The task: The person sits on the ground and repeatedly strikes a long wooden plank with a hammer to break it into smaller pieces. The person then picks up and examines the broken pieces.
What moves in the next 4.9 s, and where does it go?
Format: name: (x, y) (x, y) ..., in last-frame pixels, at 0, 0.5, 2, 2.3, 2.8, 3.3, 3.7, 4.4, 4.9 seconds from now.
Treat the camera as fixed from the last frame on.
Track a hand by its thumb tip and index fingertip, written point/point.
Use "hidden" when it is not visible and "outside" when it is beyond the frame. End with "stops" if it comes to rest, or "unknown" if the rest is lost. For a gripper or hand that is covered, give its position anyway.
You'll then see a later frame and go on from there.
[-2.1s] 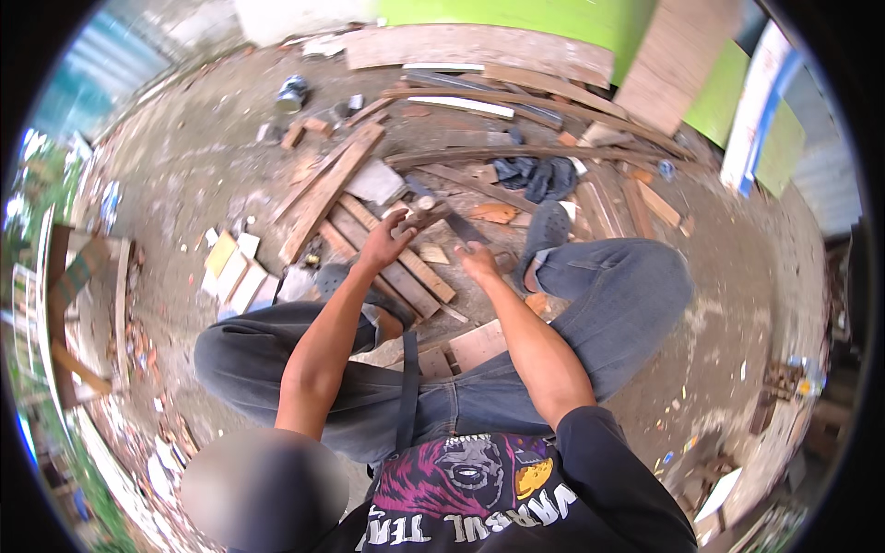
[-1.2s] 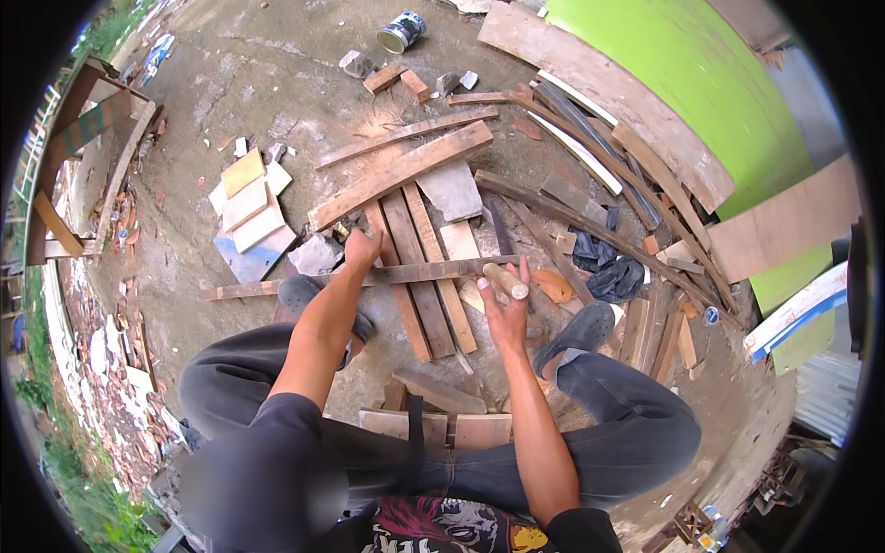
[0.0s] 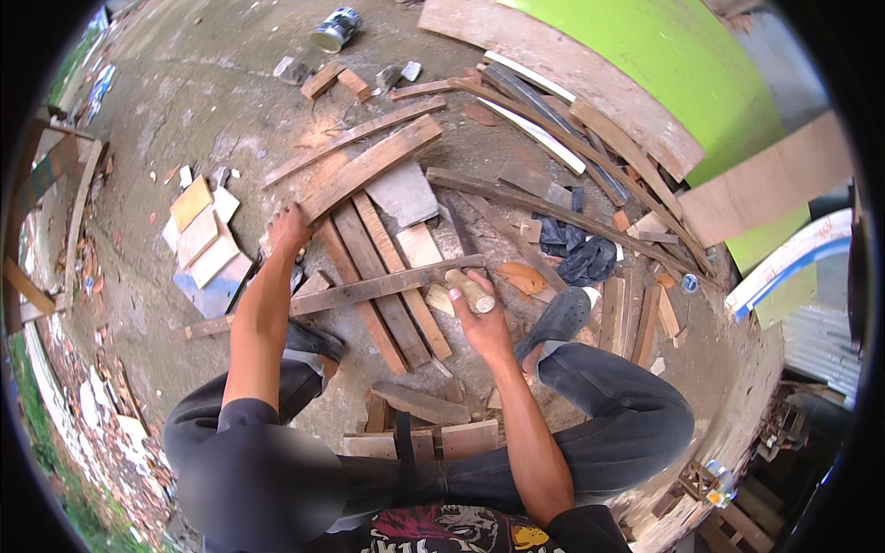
claw hammer with wooden handle: (469, 289) (461, 283) (475, 251) (460, 259) (443, 237) (447, 248) (448, 258) (435, 257) (415, 257)
long dark plank with white-streaked edge: (343, 294) (343, 294) hidden (408, 302) (395, 297) (401, 298) (377, 304) stops
shorter thick light-brown plank: (362, 169) (358, 171) (603, 351) (598, 298) (542, 300) (562, 304) (505, 290) (596, 296) (562, 283)
left hand: (319, 226)/(292, 208) (304, 230)/(274, 210) (508, 261)/(490, 252) (485, 270)/(462, 264) (464, 255)/(450, 253) (464, 264)/(452, 261) (464, 271)/(461, 263) (457, 275)/(448, 270) (450, 272)/(438, 270)
right hand: (453, 292)/(468, 272) (448, 295)/(474, 270) (577, 370)/(589, 353) (575, 335)/(593, 312) (526, 340)/(547, 324) (545, 328)/(536, 324) (497, 374)/(500, 346) (577, 325)/(565, 308) (533, 338)/(540, 302)

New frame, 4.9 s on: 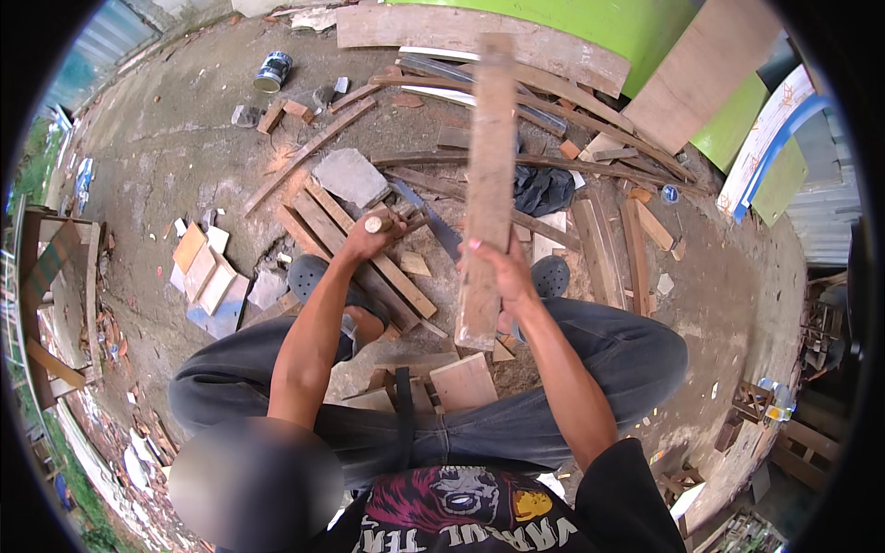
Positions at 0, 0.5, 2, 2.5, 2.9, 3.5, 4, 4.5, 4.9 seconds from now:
claw hammer with wooden handle: (375, 225) (310, 248) (236, 239) (188, 261) (199, 280) (197, 286) (199, 307) (214, 307) (230, 298)
long dark plank with white-streaked edge: (346, 263) (294, 296) (294, 296) (294, 296) (294, 296) (294, 296) (296, 308) (289, 316) (247, 353)
shorter thick light-brown plank: (488, 194) (366, 238) (454, 198) (346, 183) (350, 186) (331, 231) (346, 225) stops
left hand: (405, 228)/(397, 231) (329, 239)/(334, 238) (197, 222)/(219, 232) (147, 241)/(174, 253) (169, 261)/(190, 271) (172, 273)/(189, 279) (178, 292)/(198, 296) (191, 292)/(211, 294) (194, 274)/(218, 282)
right hand: (472, 246)/(483, 223) (396, 316)/(421, 263) (484, 235)/(494, 215) (382, 211)/(394, 188) (398, 188)/(390, 166) (380, 218)/(385, 212) (385, 277)/(377, 261) (373, 273)/(377, 252) (303, 251)/(298, 231)

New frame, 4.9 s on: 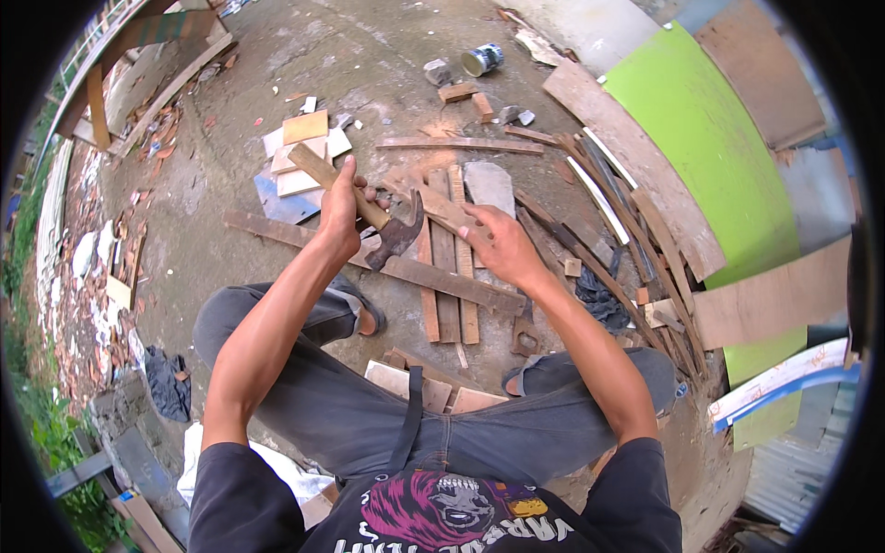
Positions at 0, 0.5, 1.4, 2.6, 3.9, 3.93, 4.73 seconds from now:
claw hammer with wooden handle: (362, 205) (419, 234) (425, 240) (561, 337) (546, 350) (546, 350) (544, 340)
long dark plank with white-streaked edge: (387, 263) (387, 263) (387, 263) (396, 261) (412, 279) (411, 278) (462, 224)
left hand: (351, 158)/(362, 183) (434, 185)/(433, 216) (450, 222)/(435, 245) (455, 304)/(459, 274) (460, 310)/(464, 295) (460, 309)/(464, 295) (471, 248)/(476, 237)
right hand: (466, 227)/(468, 208) (482, 297)/(479, 292) (569, 231)/(588, 210) (562, 359)/(582, 353) (554, 373)/(559, 368) (555, 372)/(559, 367) (556, 360)/(558, 356)

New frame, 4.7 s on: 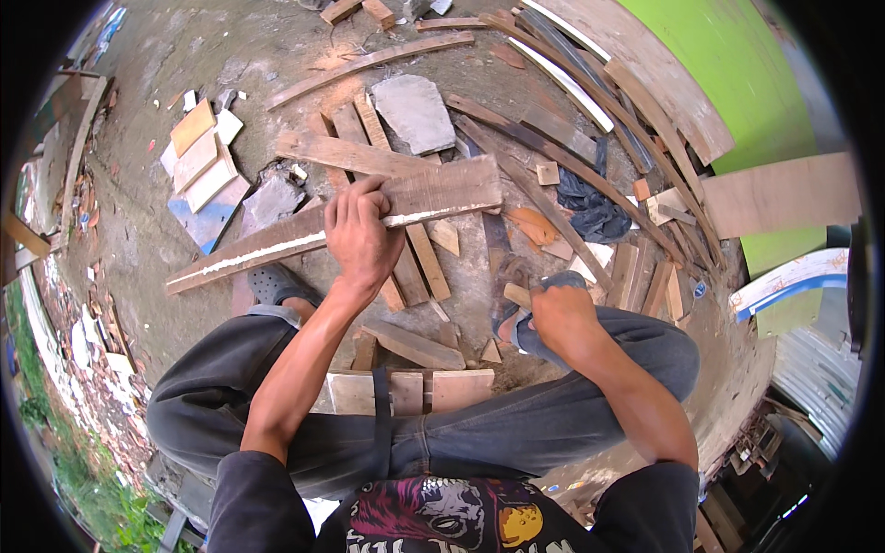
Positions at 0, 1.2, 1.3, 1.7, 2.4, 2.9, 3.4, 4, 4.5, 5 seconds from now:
claw hammer with wooden handle: (520, 296) (513, 297) (513, 297) (514, 299) (536, 315) (524, 297) (519, 264) (496, 279) (491, 294) (484, 297)
long dark plank with white-streaked edge: (332, 223) (278, 268) (277, 273) (314, 249) (362, 242) (357, 233) (375, 222) (395, 223) (391, 215) (371, 228)
left hand: (389, 212)/(383, 203) (384, 272)/(386, 168) (381, 280)/(388, 170) (452, 232)/(449, 176) (454, 230)/(433, 216) (408, 261)/(413, 218) (409, 263)/(395, 213) (423, 253)/(408, 215) (419, 254)/(395, 194) (433, 260)/(397, 201)
right hand: (539, 320)/(541, 313) (527, 320)/(540, 301) (528, 320)/(541, 302) (528, 326)/(544, 309) (539, 343)/(543, 335) (532, 316)/(530, 309) (519, 281)/(527, 275) (502, 301)/(518, 275) (493, 318)/(493, 311) (472, 308)/(477, 318)

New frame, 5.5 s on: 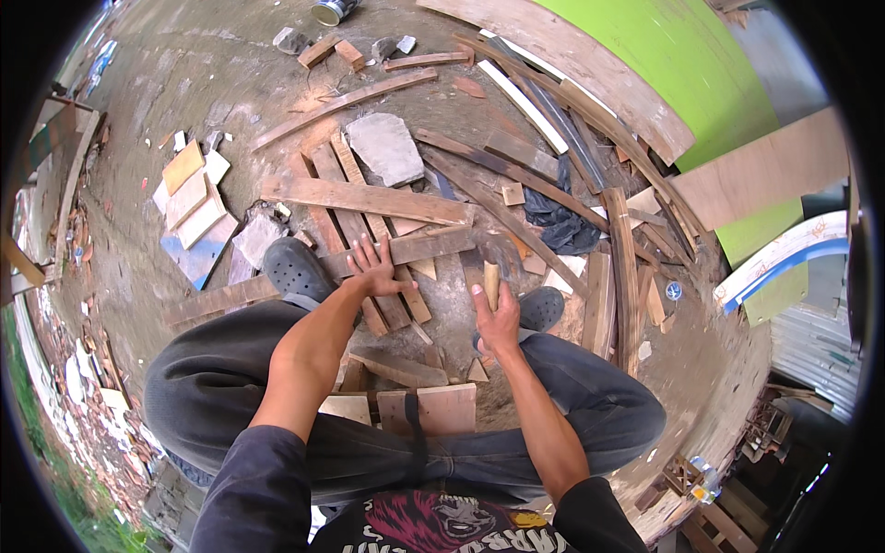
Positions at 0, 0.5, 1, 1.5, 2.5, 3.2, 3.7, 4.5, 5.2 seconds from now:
claw hammer with wooden handle: (491, 281) (463, 258) (453, 252) (448, 273) (486, 266) (457, 275) (493, 260) (473, 282) (510, 278)
long dark plank with white-streaked edge: (329, 267) (324, 267) (324, 267) (324, 267) (324, 259) (327, 255) (339, 251) (356, 246) (332, 257)
left hand: (420, 290)/(384, 235) (423, 290)/(384, 236) (424, 289)/(387, 236) (421, 289)/(389, 234) (400, 267)/(388, 233) (395, 268)/(383, 235) (415, 267)/(391, 237) (425, 258)/(417, 242) (388, 279)/(353, 234)
right hand: (477, 290)/(486, 295) (451, 268)/(455, 281) (446, 266)/(452, 277) (445, 274)/(450, 288) (456, 264)/(460, 279) (450, 292)/(454, 302) (471, 270)/(471, 288) (453, 289)/(452, 303) (468, 267)/(466, 282)

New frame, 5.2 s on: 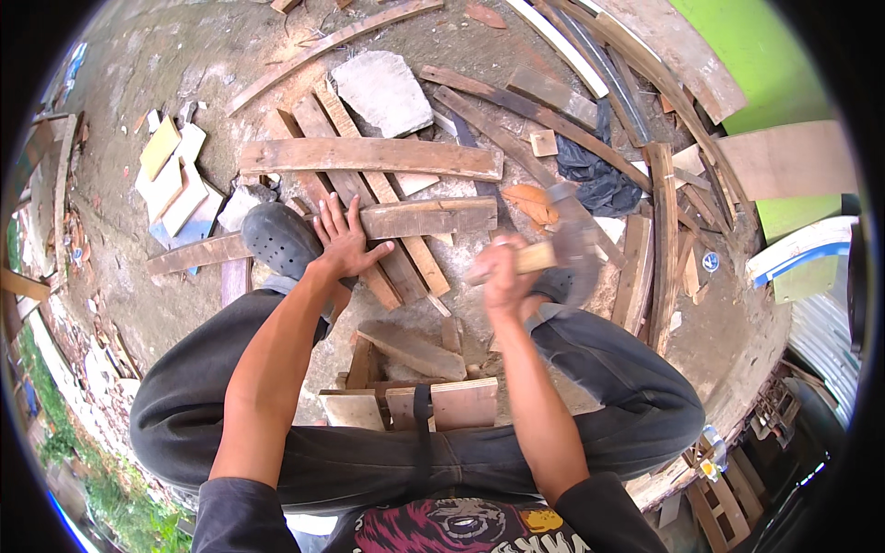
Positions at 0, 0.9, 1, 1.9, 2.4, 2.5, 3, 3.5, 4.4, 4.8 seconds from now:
claw hammer with wooden handle: (539, 256) (538, 226) (529, 265) (517, 236) (569, 285) (565, 279) (565, 284) (556, 298) stops
long dark plank with white-streaked edge: (325, 229) (316, 228) (316, 228) (316, 228) (307, 229) (306, 229) (312, 259) stops
right hand: (488, 241)/(485, 260) (487, 235)/(488, 256) (481, 249)/(483, 268) (514, 274)/(522, 278) (580, 320)/(600, 304) (579, 313)/(599, 298) (576, 314)/(595, 304) (568, 326)/(588, 313) stops

